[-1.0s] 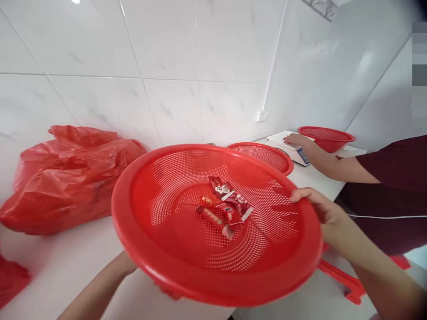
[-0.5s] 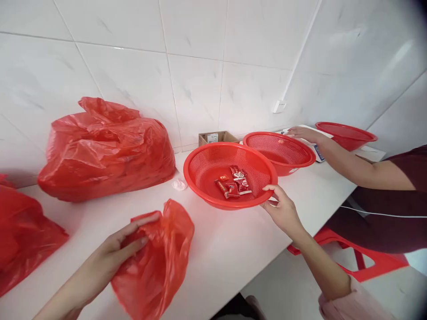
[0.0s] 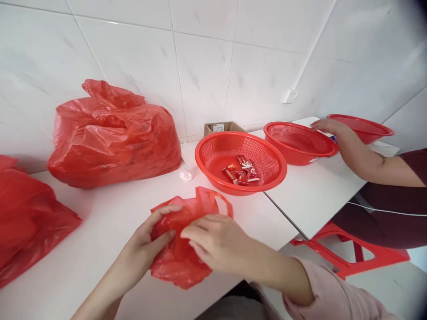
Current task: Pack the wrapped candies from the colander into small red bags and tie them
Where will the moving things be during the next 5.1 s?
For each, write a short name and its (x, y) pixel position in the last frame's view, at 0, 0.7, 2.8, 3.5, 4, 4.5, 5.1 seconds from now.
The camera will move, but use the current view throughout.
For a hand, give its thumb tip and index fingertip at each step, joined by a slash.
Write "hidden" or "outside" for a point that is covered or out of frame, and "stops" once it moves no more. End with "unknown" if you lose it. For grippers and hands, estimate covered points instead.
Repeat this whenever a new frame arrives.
small red plastic bag: (187, 238) (197, 235) (188, 231) (183, 233) stops
long red candy bar: (230, 176) (228, 176) (190, 218) stops
small red and gold candy: (232, 167) hidden hidden (196, 183) (166, 254) stops
red candy packet with black lettering: (246, 164) hidden hidden hidden hidden (233, 170) (187, 240)
left hand: (173, 225)/(178, 212) (152, 240)/(162, 215) (154, 224)/(158, 207) (142, 229)/(153, 205) (144, 229)/(153, 205) stops
right hand: (198, 244)/(185, 244) (223, 169)/(224, 169) unknown

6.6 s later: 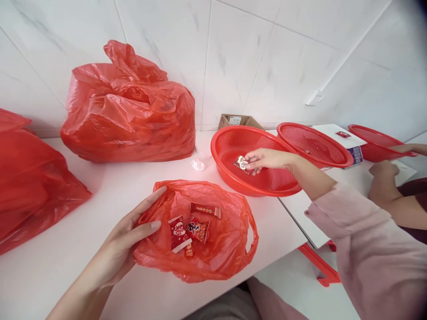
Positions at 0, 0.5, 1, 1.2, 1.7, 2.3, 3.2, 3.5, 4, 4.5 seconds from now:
small red plastic bag: (197, 230) (196, 232) (196, 232) (196, 232) (188, 235) (213, 248) (189, 248) hidden outside (203, 290)
dark red and white candy packet: (243, 164) (185, 219) (185, 219) (185, 219) (185, 219) (185, 219) hidden hidden hidden hidden
square red candy packet with gold print: hidden hidden (255, 162) (248, 164) (202, 224) (202, 224) hidden hidden hidden hidden
left hand: (163, 216)/(163, 189) (161, 215)/(162, 188) (161, 215)/(161, 188) (162, 215)/(163, 189) (149, 232)/(138, 185) (83, 219)/(91, 215) unknown
right hand: (245, 170)/(244, 170) (250, 166)/(246, 158) (251, 157)/(248, 159) (249, 153)/(242, 153) (232, 229)/(221, 223) (274, 186)/(277, 170) (291, 130)/(288, 116) unknown

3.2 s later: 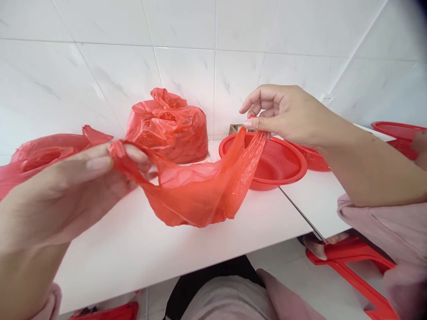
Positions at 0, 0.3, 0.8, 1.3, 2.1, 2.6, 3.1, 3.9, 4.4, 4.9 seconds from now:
small red plastic bag: (197, 188) (199, 202) (201, 220) (202, 197) (200, 208) (203, 203) (206, 228) (204, 225) (205, 231) (204, 232)
right hand: (247, 124)/(243, 117) (218, 138)/(208, 126) (206, 165)/(199, 156) (219, 168)/(213, 166) (237, 181)/(244, 197) (212, 190)/(215, 179) (222, 206)/(222, 191) (215, 195)/(219, 181) (227, 179)/(221, 188) (220, 195)/(213, 199)

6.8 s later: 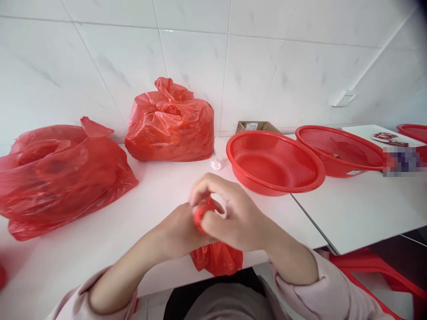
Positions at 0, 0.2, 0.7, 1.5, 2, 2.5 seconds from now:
small red plastic bag: (216, 252) (215, 248) (196, 232) (214, 234) (200, 231) (202, 233)
right hand: (206, 209)/(199, 206) (213, 214)/(188, 200) (248, 175)/(249, 172) (213, 216)/(207, 203) (211, 211)/(207, 210) (226, 225)/(222, 229)

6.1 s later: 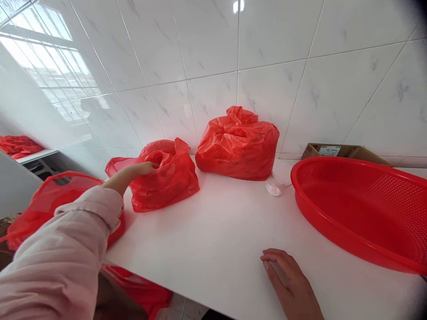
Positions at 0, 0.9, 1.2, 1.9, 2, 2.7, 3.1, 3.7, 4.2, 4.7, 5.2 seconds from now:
small red plastic bag: hidden hidden hidden (278, 251) (320, 250) (277, 253) (257, 265) (253, 252) (246, 259) (256, 260) (261, 272)
right hand: (267, 262)/(263, 262) (267, 262)/(263, 261) (267, 262)/(262, 261) (361, 262)/(354, 260) (394, 271)/(389, 271) (285, 265)/(284, 257) (316, 275)/(317, 271) (353, 295)/(348, 276) (301, 309)/(290, 267) (289, 241)/(287, 237) (273, 276)/(268, 265)

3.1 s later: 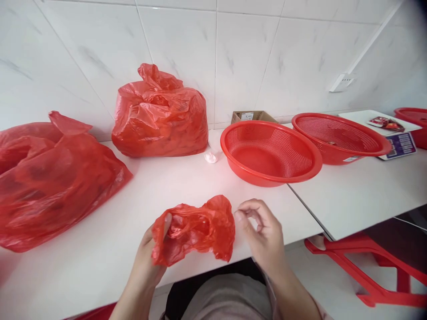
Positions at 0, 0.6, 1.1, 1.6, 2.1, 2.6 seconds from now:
small red plastic bag: (195, 231) (193, 221) (182, 233) (198, 226) (205, 233) (210, 215)
left hand: (172, 215)/(181, 223) (148, 233)/(120, 246) (158, 222)/(152, 205) (152, 227)/(149, 216) (187, 226)/(193, 208) (181, 219)/(189, 203)
right hand: (235, 215)/(236, 211) (259, 214)/(256, 204) (228, 245)/(216, 220) (221, 198)/(220, 196) (214, 230)/(210, 224) (226, 218)/(219, 214)

